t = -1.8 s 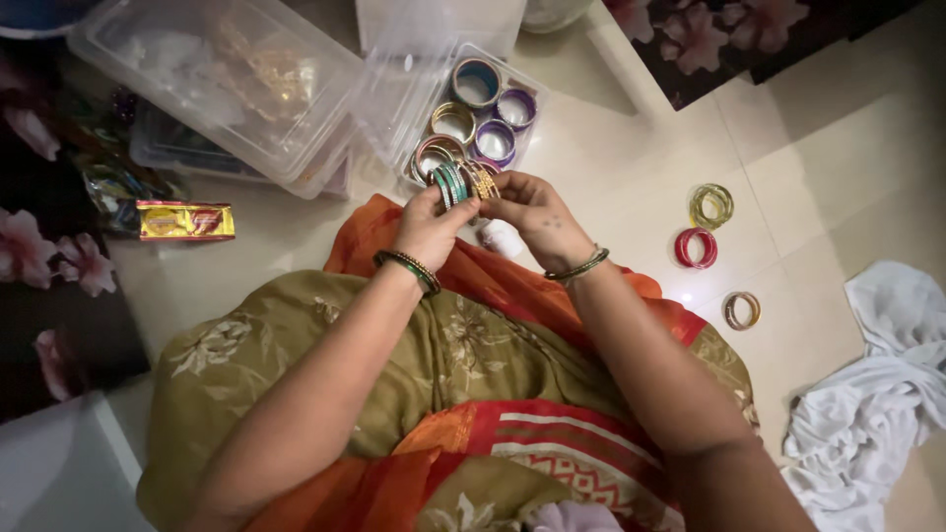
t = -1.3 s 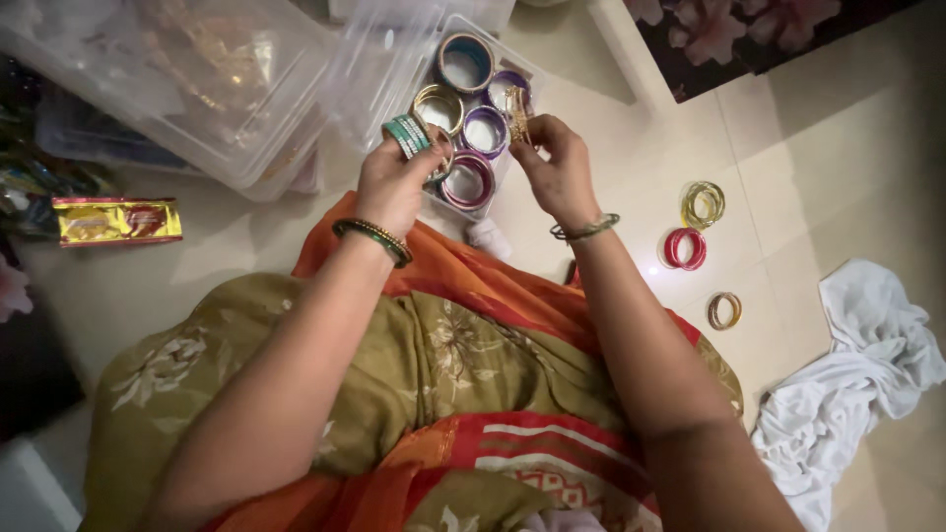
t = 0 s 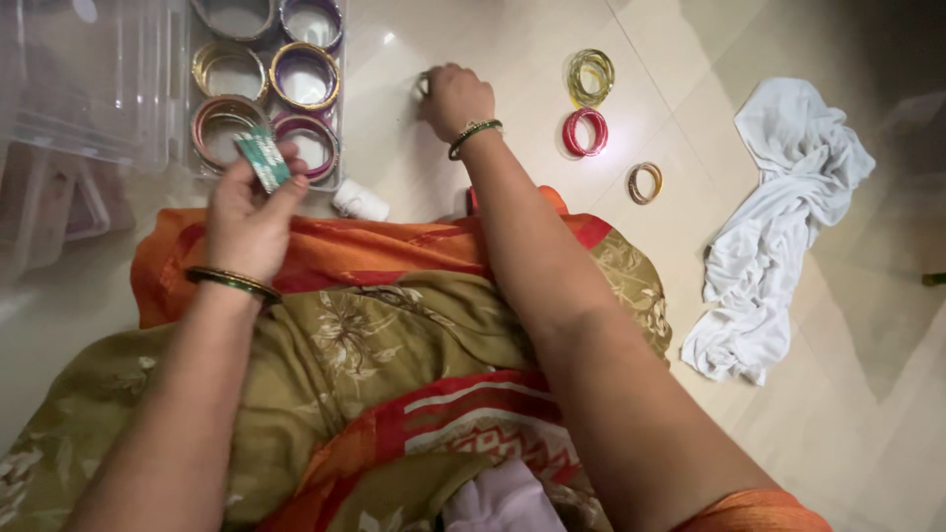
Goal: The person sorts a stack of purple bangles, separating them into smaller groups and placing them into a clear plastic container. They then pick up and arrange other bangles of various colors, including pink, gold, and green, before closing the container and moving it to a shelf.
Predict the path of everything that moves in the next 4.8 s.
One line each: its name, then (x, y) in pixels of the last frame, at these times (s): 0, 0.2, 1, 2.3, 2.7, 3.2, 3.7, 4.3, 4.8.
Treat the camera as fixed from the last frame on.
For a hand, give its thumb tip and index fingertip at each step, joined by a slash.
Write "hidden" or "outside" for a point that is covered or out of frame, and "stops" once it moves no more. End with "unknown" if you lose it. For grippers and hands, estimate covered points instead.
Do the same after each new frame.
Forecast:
teal green bangle stack: (263, 160) (298, 167) (333, 140) (260, 148) (269, 100) (264, 105) hidden hidden hidden
thin pale metal bangle: (424, 86) (426, 94) (437, 137) stops
clear six-compartment bangle box: (266, 81) (266, 81) (266, 81) (266, 81) (266, 81) (266, 81) (266, 81) (264, 118) (298, 84)
brown and gold bangle stack: (228, 133) (228, 133) (228, 133) (228, 133) (229, 170) (245, 164) (242, 174) hidden hidden
left hand: (301, 179)/(294, 152) (327, 188)/(327, 164) (261, 170)/(243, 144) (272, 165)/(280, 158) (219, 163)/(170, 125) (291, 214)/(272, 174) (293, 220)/(263, 195) (197, 150)/(86, 70) (281, 199)/(232, 144)
right hand: (425, 104)/(429, 91) (414, 104)/(419, 88) (326, 151)/(314, 87) (284, 183)/(251, 96) (290, 155)/(232, 64) (289, 151)/(226, 80) (276, 145)/(246, 123) (333, 84)/(328, 51) (348, 145)/(370, 120)

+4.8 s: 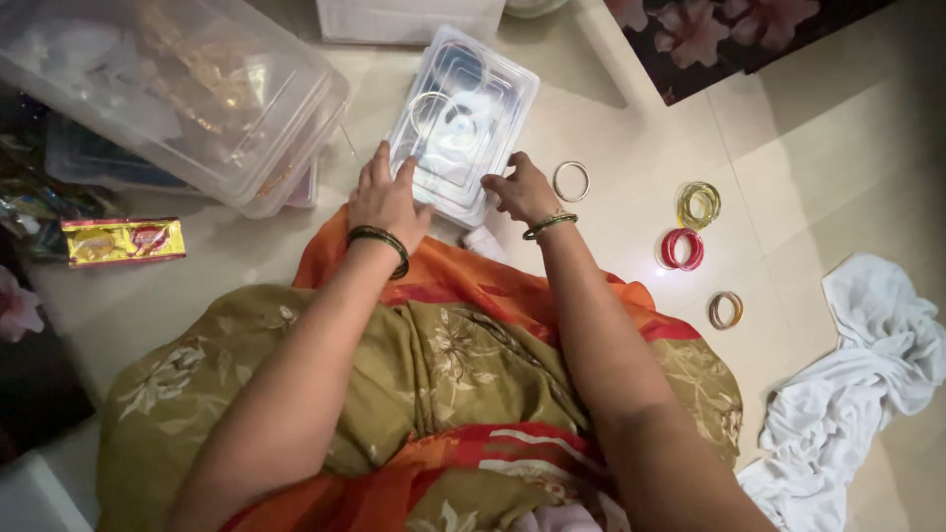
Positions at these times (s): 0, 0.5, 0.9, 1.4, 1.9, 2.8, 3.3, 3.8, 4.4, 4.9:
clear six-compartment bangle box: (463, 126) (459, 151) (469, 185) (470, 190) (472, 197) (469, 194) (464, 191) (413, 172) (381, 186) (381, 186)
large clear box of gold jewelry: (170, 89) (170, 89) (170, 89) (170, 89) (170, 89) (170, 89) (170, 89) (170, 80) (241, 74) (497, 113)
left hand: (433, 204)/(413, 154) (495, 255)/(500, 224) (463, 177)/(442, 110) (460, 181)/(448, 115) (457, 179)/(446, 121) (449, 177)/(444, 101) (442, 201)/(398, 123) (233, 142)/(119, 148) (281, 133)/(201, 109) (270, 154)/(215, 161)
right hand: (490, 179)/(509, 166) (534, 149)/(531, 122) (516, 147)/(520, 140) (511, 148)/(521, 145) (507, 149)/(520, 157) (516, 151)/(514, 147) (512, 155)/(522, 165) (464, 165)/(492, 136) (355, 103)/(395, 82) (552, 166)/(548, 160)

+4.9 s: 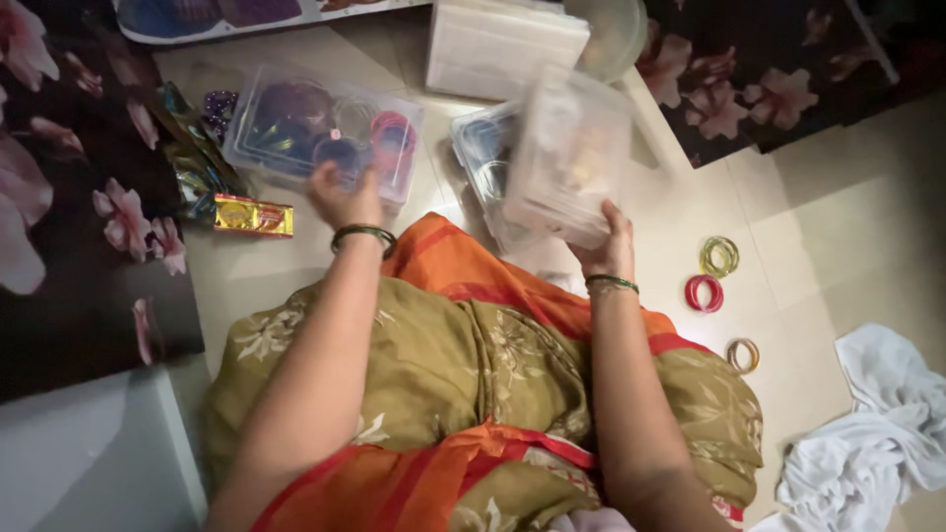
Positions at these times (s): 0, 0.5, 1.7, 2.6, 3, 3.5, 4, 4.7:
clear six-compartment bangle box: (494, 170) (494, 170) (494, 170) (494, 170) (498, 163) (503, 142) (355, 11) outside
large clear box of gold jewelry: (569, 155) (636, 169) (605, 178) stops
clear box of blue and pink bangles: (325, 136) (332, 136) outside hidden hidden hidden outside hidden
left hand: (377, 167)/(331, 168) (309, 148)/(295, 174) (233, 33)/(225, 89) (353, 74)/(324, 69) (470, 188)/(441, 168) (462, 149)/(445, 144) (199, 8)/(238, 6) outside
right hand: (610, 203)/(604, 201) (657, 210)/(639, 210) (315, 110)/(327, 54) (451, 95)/(467, 55) (524, 187)/(551, 170) (530, 159)/(539, 160) (434, 41)/(468, 23) outside

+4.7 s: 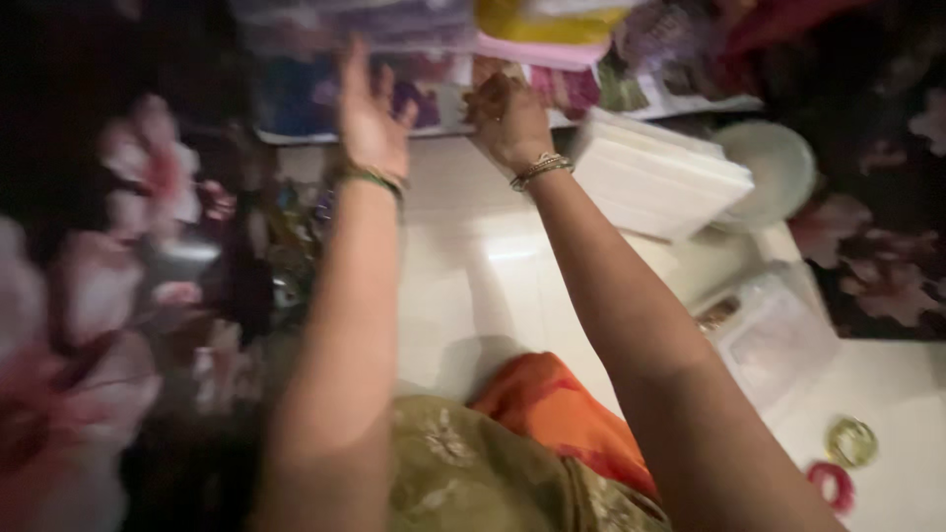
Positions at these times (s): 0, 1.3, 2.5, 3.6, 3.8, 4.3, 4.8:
pink lidded box: (540, 52) (485, 89) (441, 239) (340, 230) (366, 240) (369, 242) (361, 264)
yellow hinged box: (547, 21) (524, 83) (518, 225) (484, 213) (480, 204) (494, 229) (502, 251)
flat clear necklace box: hidden (593, 68) (625, 282) (401, 377) stops
left hand: (351, 48)/(348, 33) (507, 103)/(510, 108) (408, 281)/(375, 254) (316, 289)/(322, 284) (351, 294)/(339, 294) (439, 299)/(347, 274) (446, 326)/(450, 270)
right hand: (471, 105)/(480, 94) (530, 139)/(535, 125) (607, 298)/(603, 275) (516, 244)/(555, 230) (498, 245)/(540, 211) (527, 261)/(545, 250) (532, 284)/(561, 255)

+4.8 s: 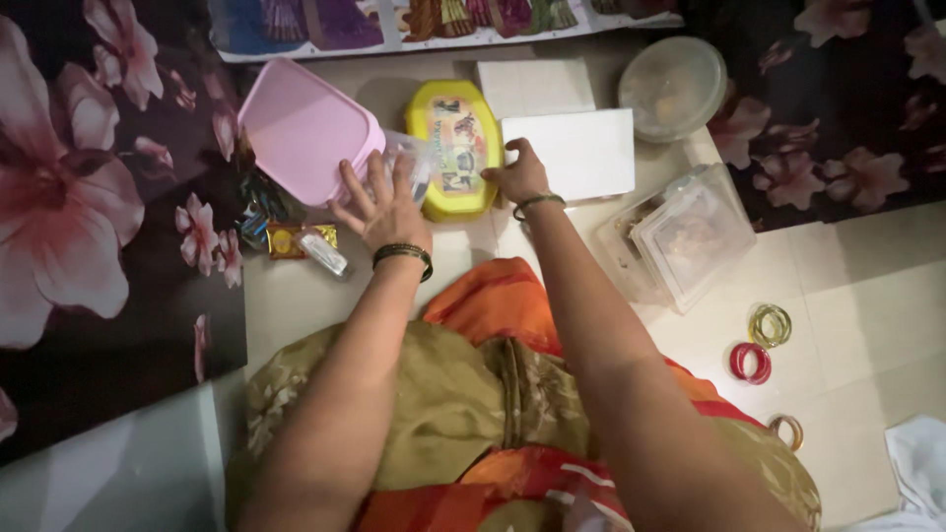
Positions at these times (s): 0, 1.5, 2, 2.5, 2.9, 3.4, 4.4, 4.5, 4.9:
yellow hinged box: (454, 148) (469, 198) (478, 188) (578, 220) (568, 241) (567, 242) (574, 237) stops
small white box: hidden (556, 208) (573, 176) stops
round white pin wheel: hidden hidden hidden (618, 254) (618, 254) (618, 254) (627, 250) (628, 246) (641, 255)
left hand: (406, 212)/(403, 159) (405, 192)/(397, 179) (376, 186)/(377, 174) (450, 210)/(441, 190) (445, 220)/(428, 189) (462, 212)/(445, 158) (547, 266)/(547, 239) (561, 270)/(549, 246) (533, 249)/(532, 245)
right hand: (484, 176)/(509, 149) (550, 254)/(566, 221) (506, 225)/(501, 217) (605, 265)/(606, 253) (595, 277)/(605, 268) (594, 268)/(621, 241) (614, 259)/(617, 252) (614, 258)/(617, 251) (627, 266)/(628, 258)

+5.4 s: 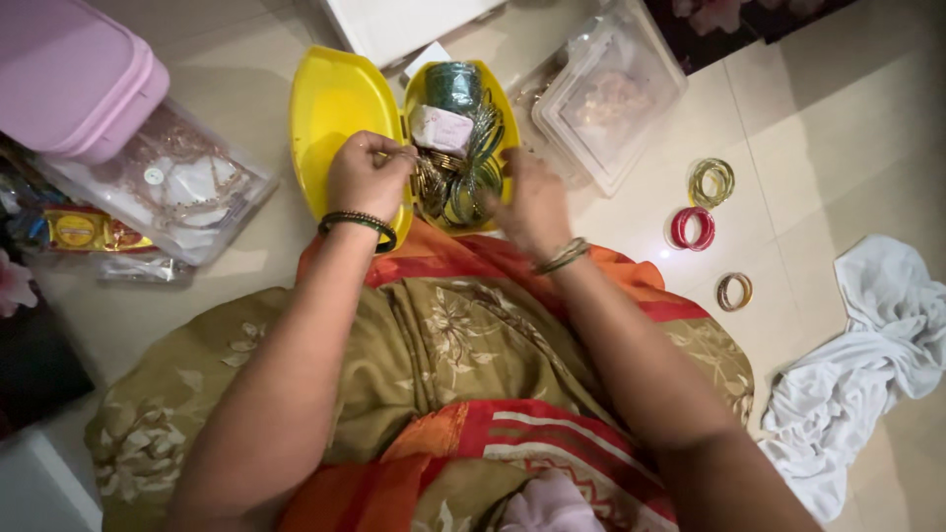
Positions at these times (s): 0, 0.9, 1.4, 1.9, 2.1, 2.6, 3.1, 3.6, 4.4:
dark green glittery bangle stack: (476, 185) (479, 172) (478, 143) (461, 139) (468, 134) (461, 140) (459, 147) (446, 143) (435, 142)
left hand: (410, 153)/(397, 156) (466, 197)/(475, 195) (452, 179)/(464, 176) (446, 163)/(452, 165) (435, 156)/(441, 154) (450, 159)/(455, 159) (450, 160)/(458, 164) (462, 165)/(467, 166) (433, 150)/(447, 147)
right hand: (489, 195)/(506, 164) (494, 209)/(486, 194) (497, 188)/(487, 173) (476, 187)/(466, 171) (479, 182)/(474, 166) (472, 185)/(470, 170) (468, 194)/(464, 184) (465, 191)/(459, 179) (478, 172)/(467, 160)

